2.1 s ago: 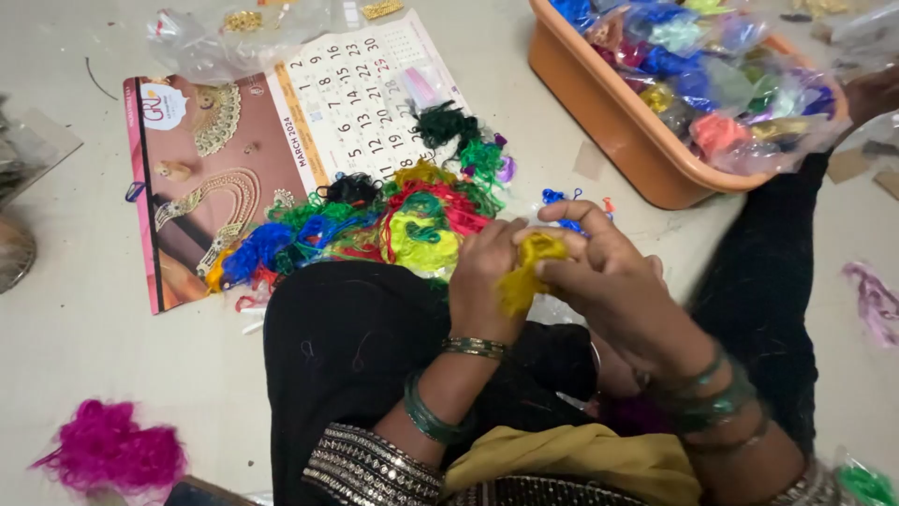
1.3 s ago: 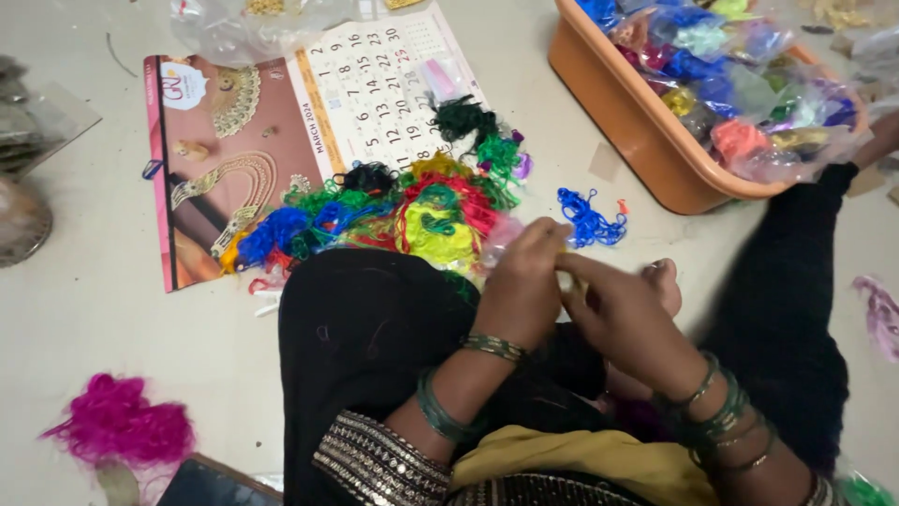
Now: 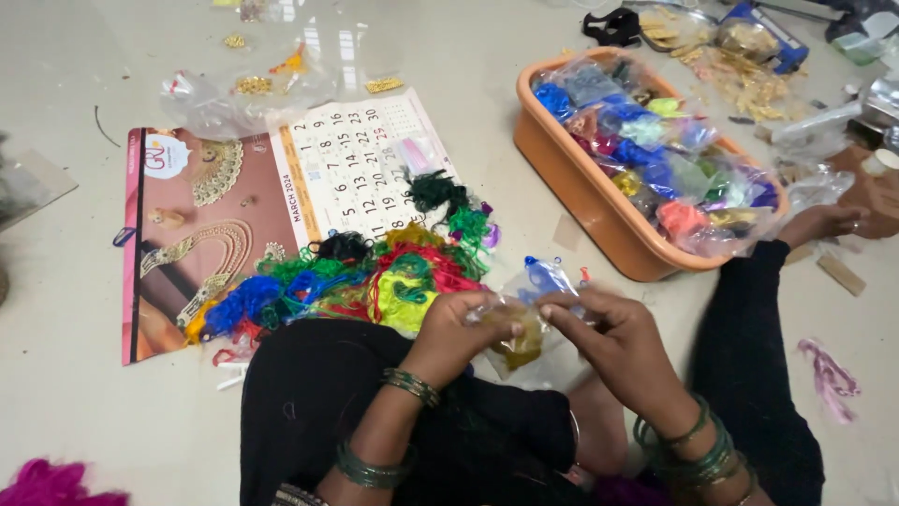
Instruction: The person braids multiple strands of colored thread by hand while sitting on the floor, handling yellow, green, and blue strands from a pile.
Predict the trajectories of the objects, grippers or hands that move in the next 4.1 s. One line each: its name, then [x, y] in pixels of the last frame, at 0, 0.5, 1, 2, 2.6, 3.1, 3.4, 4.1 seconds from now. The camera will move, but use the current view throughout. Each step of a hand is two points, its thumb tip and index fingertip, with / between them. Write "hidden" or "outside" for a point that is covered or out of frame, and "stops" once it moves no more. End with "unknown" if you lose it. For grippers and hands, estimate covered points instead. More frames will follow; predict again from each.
small mustard-yellow thread wad: [517, 339] [607, 292] [659, 59] hidden hidden hidden hidden hidden
small clear plastic bag: [528, 332] [611, 285] [662, 57] hidden hidden hidden hidden hidden
long mustard-yellow thread skein: [412, 238] [412, 238] [412, 238] [412, 238] [412, 238] [433, 260] [436, 265] [431, 228]
tangled red thread bundle: [449, 271] [449, 271] [449, 271] [446, 263] [413, 262] [463, 310] [472, 314] [472, 314]
left hand: [516, 331]/[521, 313] [466, 297]/[468, 291] [502, 348]/[502, 334] [531, 423]/[538, 413] [511, 414]/[518, 413] [516, 411]/[510, 421] [512, 417]/[511, 420] [522, 414]/[528, 409]
right hand: [555, 320]/[544, 309] [646, 274]/[651, 249] [698, 60]/[692, 45] [479, 293]/[462, 281] [422, 261]/[418, 243] [463, 293]/[458, 287] [452, 235]/[438, 223] [472, 190]/[469, 182]

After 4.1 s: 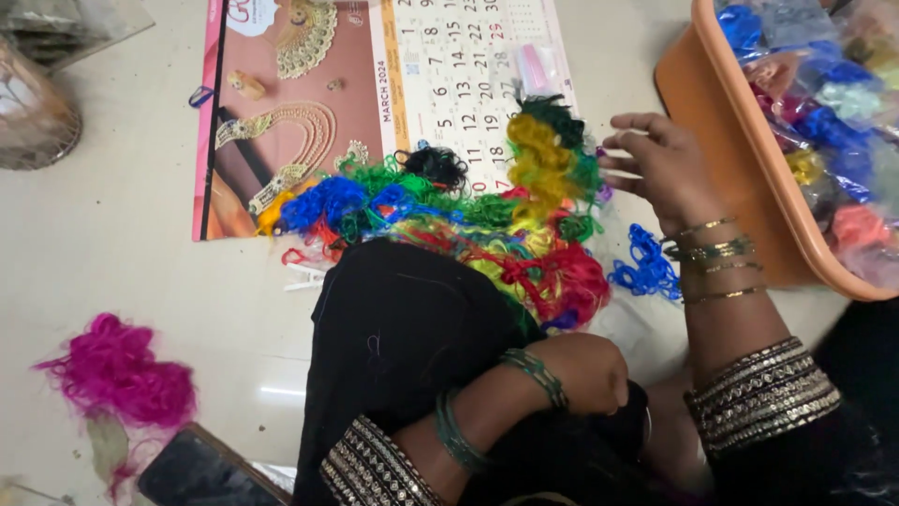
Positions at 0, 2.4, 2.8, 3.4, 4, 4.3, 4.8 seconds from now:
long mustard-yellow thread skein: [541, 169] hidden outside outside [740, 375] outside [773, 457]
tangled red thread bundle: [565, 281] [619, 343] [664, 400] stops
left hand: [610, 408]/[615, 403] [553, 300]/[554, 279] [566, 287]/[580, 272] outside [701, 397]/[708, 399] [884, 428]/[894, 360] outside

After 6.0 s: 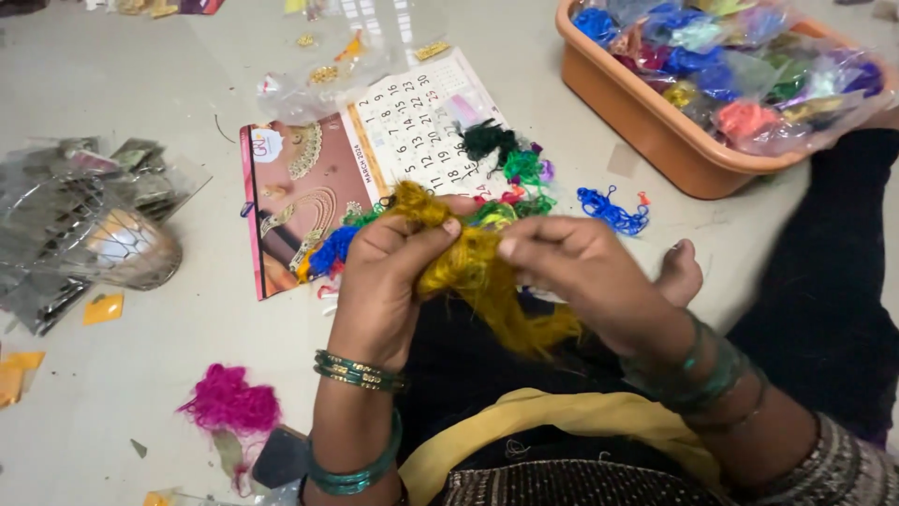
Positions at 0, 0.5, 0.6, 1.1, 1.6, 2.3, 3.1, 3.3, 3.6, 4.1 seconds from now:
long mustard-yellow thread skein: [478, 274] [500, 274] [496, 264] [506, 239] [474, 272] [473, 284] [477, 296] [499, 286] [518, 297] [503, 273]
left hand: [452, 229]/[469, 207] [470, 232]/[482, 211] [455, 223]/[467, 200] [435, 213]/[450, 201] [418, 234]/[429, 226] [464, 237]/[481, 231] [479, 249]/[494, 233] [472, 259]/[486, 240] [492, 289]/[482, 309] [456, 231]/[475, 236]
right hand: [516, 249]/[494, 248] [551, 260]/[539, 235] [569, 259]/[558, 235] [656, 236]/[627, 241] [672, 259]/[659, 267] [576, 295]/[541, 262] [525, 289]/[501, 275] [559, 253]/[544, 250] [594, 236]/[580, 240] [533, 286]/[511, 265]

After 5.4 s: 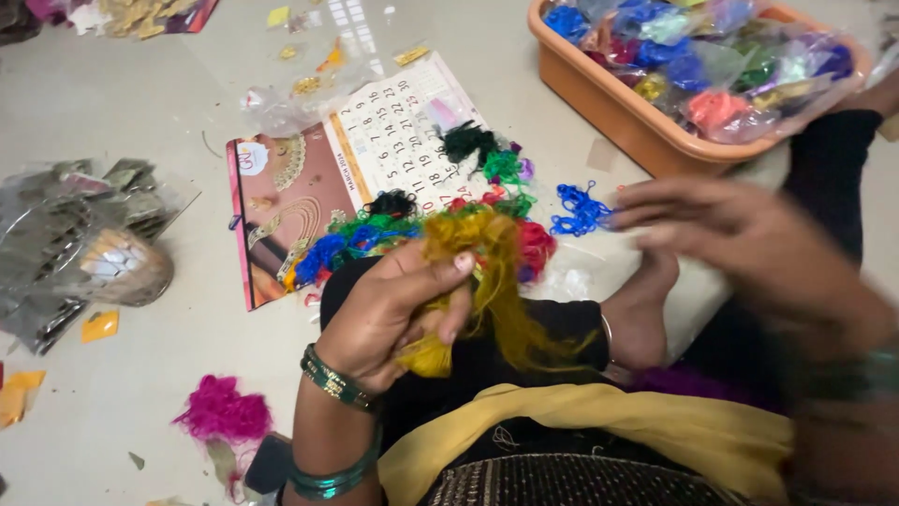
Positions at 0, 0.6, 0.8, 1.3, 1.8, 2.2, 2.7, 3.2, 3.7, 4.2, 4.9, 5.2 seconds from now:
long mustard-yellow thread skein: [478, 281] [454, 263] [464, 257] [491, 288] [492, 280] [503, 251] [520, 253] [457, 288] [488, 295] [465, 266] [490, 274] [497, 259]
left hand: [458, 254]/[479, 259] [383, 272]/[383, 319] [385, 270]/[405, 267] [466, 278]/[478, 288] [432, 289]/[469, 288] [425, 276]/[458, 242] [395, 259]/[434, 219] [334, 257]/[365, 204] [459, 278]/[494, 262] [387, 248]/[395, 214] [437, 336]/[452, 224] [461, 394]/[448, 211]
right hand: [652, 235]/[622, 195] [617, 265]/[596, 253] [674, 261]/[659, 258] [530, 282]/[500, 240] [596, 262]/[585, 241] [676, 229]/[646, 199] [653, 235]/[625, 247] [685, 259]/[697, 248] [525, 300]/[506, 281] [574, 298]/[554, 301] [692, 214]/[684, 196] [707, 204]/[698, 181]

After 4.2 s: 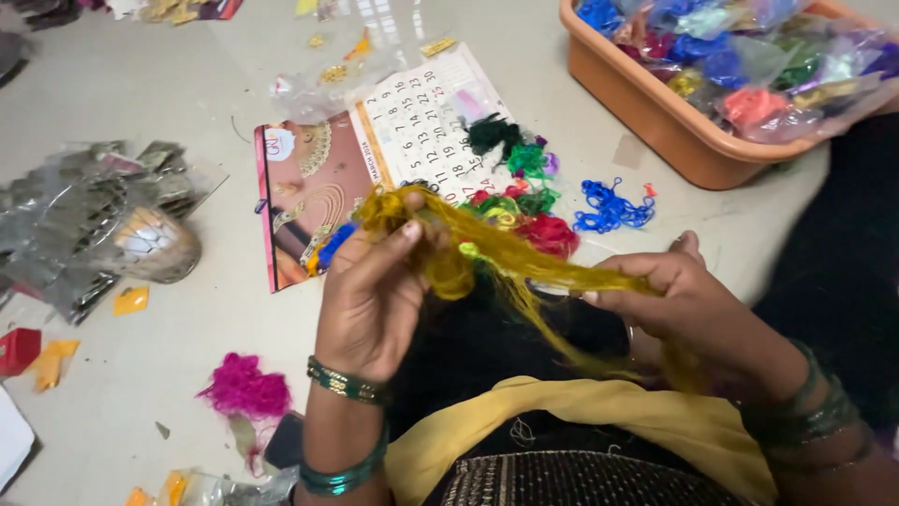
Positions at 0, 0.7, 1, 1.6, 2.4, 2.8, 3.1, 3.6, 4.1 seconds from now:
long mustard-yellow thread skein: [485, 256] [510, 265] [517, 251] [479, 244] [447, 372] [462, 367] [437, 326] [493, 280] [544, 227]
left hand: [408, 235]/[416, 201] [454, 325]/[473, 213] [477, 384]/[470, 199] [337, 279]/[337, 235] [270, 436]/[259, 398] [426, 344]/[409, 351] [413, 280]/[410, 277] [463, 190]/[467, 184] [355, 172]/[353, 167]
right hand: [595, 293]/[573, 296] [723, 210]/[716, 191] [740, 200]/[732, 176] [757, 155]/[749, 136] [600, 333]/[604, 332] [630, 331]/[620, 312] [620, 326]/[602, 310] [465, 276]/[440, 261] [760, 272]/[740, 258]

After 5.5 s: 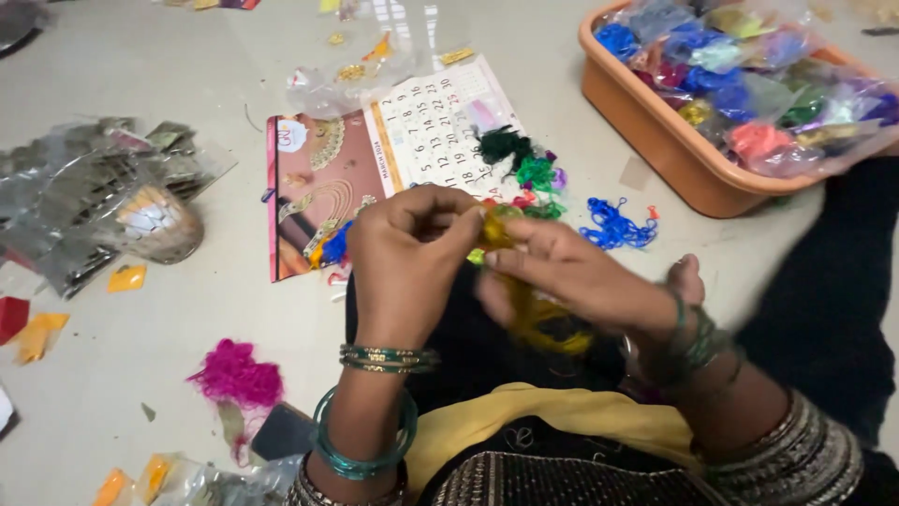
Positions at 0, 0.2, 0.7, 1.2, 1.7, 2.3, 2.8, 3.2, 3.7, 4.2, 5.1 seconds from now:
long mustard-yellow thread skein: [523, 288] [513, 235] [500, 242] [519, 226] [537, 246] [522, 220] [513, 231] [563, 234] [512, 208] [543, 255] [539, 250]
left hand: [471, 210]/[470, 208] [453, 206]/[452, 202] [487, 245]/[510, 235] [397, 178]/[413, 186] [532, 185]/[527, 203] [447, 112]/[473, 111] [462, 83]/[473, 97] [559, 124]/[566, 138] [446, 70]/[471, 72] [524, 128]/[548, 139] [524, 136]/[549, 137]
right hand: [501, 261]/[476, 249] [531, 258]/[498, 241] [522, 258]/[493, 243] [656, 263]/[631, 267] [565, 214]/[542, 187] [634, 301]/[617, 270] [647, 411]/[618, 392] [586, 165]/[561, 126] [642, 315]/[632, 294] [537, 194]/[510, 183] [526, 183]/[507, 202]

